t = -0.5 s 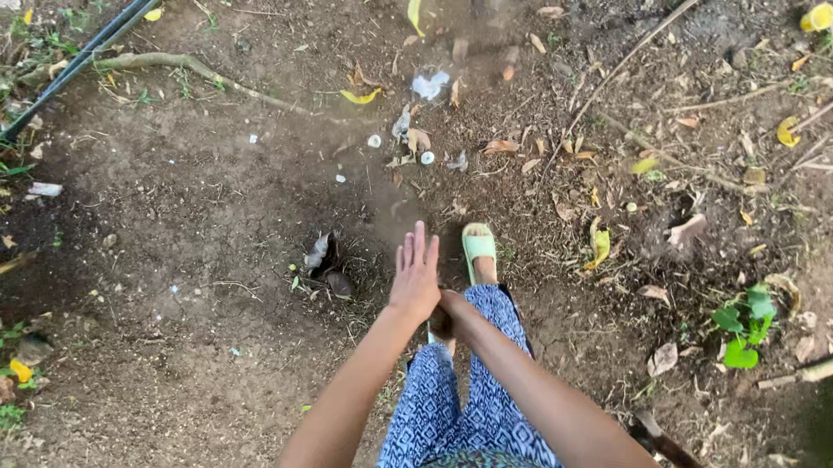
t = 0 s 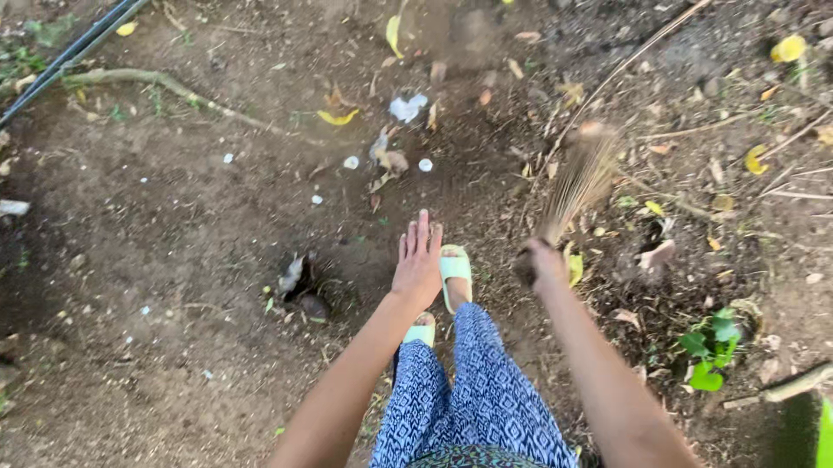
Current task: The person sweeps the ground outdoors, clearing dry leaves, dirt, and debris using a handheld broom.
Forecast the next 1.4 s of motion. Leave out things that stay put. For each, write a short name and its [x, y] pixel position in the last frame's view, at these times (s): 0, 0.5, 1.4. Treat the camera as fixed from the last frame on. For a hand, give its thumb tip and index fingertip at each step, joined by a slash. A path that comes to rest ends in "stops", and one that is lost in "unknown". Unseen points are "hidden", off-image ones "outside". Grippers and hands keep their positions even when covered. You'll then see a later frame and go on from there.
handheld stick broom: [568, 198] [369, 237] [454, 133]
left hand: [434, 264]/[436, 225] [429, 240]/[434, 197] [438, 142]/[449, 105]
right hand: [516, 246]/[514, 252] [432, 233]/[429, 238] [455, 178]/[457, 183]

